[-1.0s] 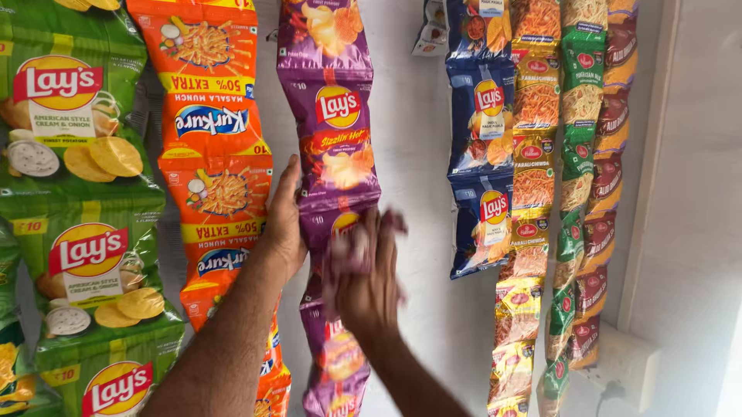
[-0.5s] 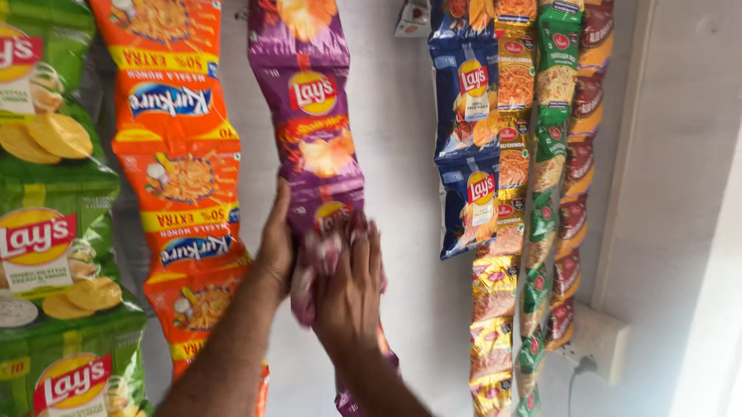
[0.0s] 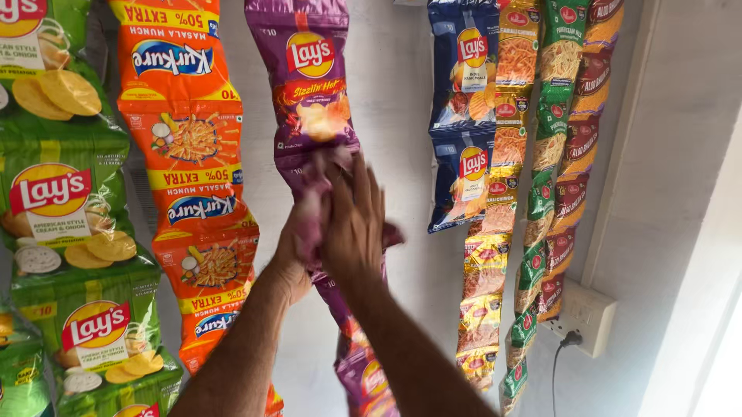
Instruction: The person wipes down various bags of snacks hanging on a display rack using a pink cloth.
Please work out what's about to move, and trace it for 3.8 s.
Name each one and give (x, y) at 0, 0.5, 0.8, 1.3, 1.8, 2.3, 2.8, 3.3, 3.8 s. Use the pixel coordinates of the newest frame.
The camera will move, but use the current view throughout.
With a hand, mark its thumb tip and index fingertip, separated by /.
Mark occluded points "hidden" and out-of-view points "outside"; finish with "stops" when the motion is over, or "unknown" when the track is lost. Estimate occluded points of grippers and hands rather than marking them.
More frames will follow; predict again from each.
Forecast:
pink patterned cloth: (315, 208) (351, 311) (340, 393) (363, 338) outside outside outside outside outside
strip of purple Lay's chip bags: (318, 156) (342, 234) (357, 288) (332, 263) outside outside outside outside outside
left hand: (298, 200)/(333, 198) (334, 271)/(365, 264) (305, 300)/(363, 297) (343, 377)/(391, 350) outside outside outside outside outside
right hand: (322, 201)/(338, 159) (354, 323)/(373, 268) (355, 396)/(377, 337) (372, 338)/(391, 300) outside outside outside outside outside

